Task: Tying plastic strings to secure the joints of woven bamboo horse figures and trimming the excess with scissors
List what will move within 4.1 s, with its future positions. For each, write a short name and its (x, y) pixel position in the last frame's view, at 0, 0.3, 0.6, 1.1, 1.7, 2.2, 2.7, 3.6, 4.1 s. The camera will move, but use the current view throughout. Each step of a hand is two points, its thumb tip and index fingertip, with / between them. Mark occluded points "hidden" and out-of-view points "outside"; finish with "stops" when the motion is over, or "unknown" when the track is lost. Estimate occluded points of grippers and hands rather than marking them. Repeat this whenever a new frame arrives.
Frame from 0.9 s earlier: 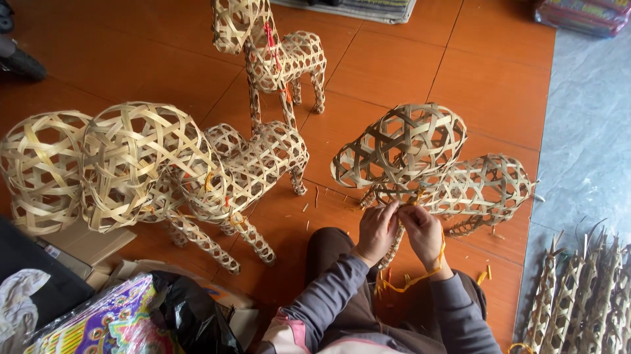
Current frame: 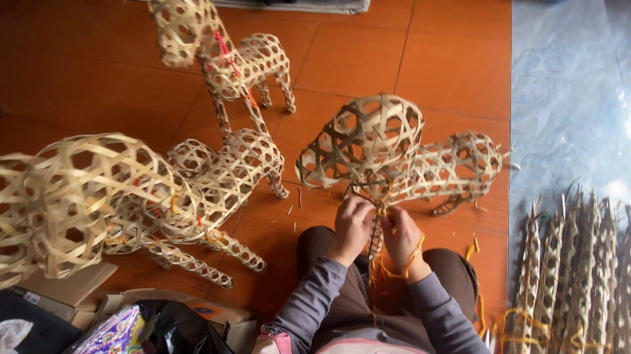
red-handled scissors: (488, 341) (488, 341) (488, 341) (498, 335) outside (508, 338) (464, 246) (408, 203) (488, 336)
yellow plastic tying string: (396, 271) (386, 253) (375, 259) (369, 265) (368, 269) (357, 278) (349, 278) (362, 281) (368, 280)
long yellow plastic string: (480, 310) (480, 310) (480, 310) (480, 310) (480, 310) (480, 310) (430, 274) (422, 264) (428, 270)
left hand: (370, 210)/(372, 210) (384, 219)/(381, 222) (374, 232)/(372, 233) (370, 241)/(367, 243) (369, 246)/(366, 237) (359, 248)/(356, 254) (351, 258)/(348, 264) (365, 268)/(358, 280) (347, 227)/(333, 198)
right hand: (382, 219)/(386, 213) (381, 290)/(377, 267) (487, 316)/(492, 318) (463, 350)/(469, 352) outside (491, 346)/(494, 343) (483, 274)/(469, 272) (401, 230)/(405, 231) (482, 350)/outside

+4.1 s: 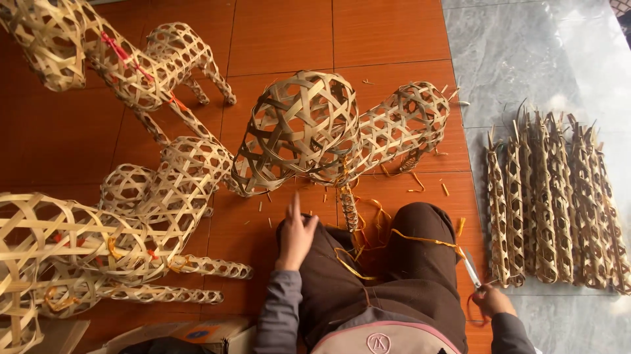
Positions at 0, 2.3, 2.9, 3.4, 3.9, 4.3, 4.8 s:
woven bamboo horse figure: (350, 143) (363, 138) (386, 133) (361, 70) (331, 115) (357, 120) (335, 127)
red-handled scissors: (475, 280) hidden hidden hidden (484, 294) stops
left hand: (318, 217)/(296, 191) (340, 195)/(322, 153) (350, 182)/(341, 169) (359, 155)/(353, 142) (346, 110)/(344, 101) (324, 186)/(296, 168) (351, 227)/(336, 213)
right hand: (473, 290)/(478, 292) (414, 157)/(402, 154) (401, 151)/(409, 128) (417, 171)/(424, 157) (357, 245)/(356, 219) (402, 186)/(388, 180) (382, 191)/(386, 179)

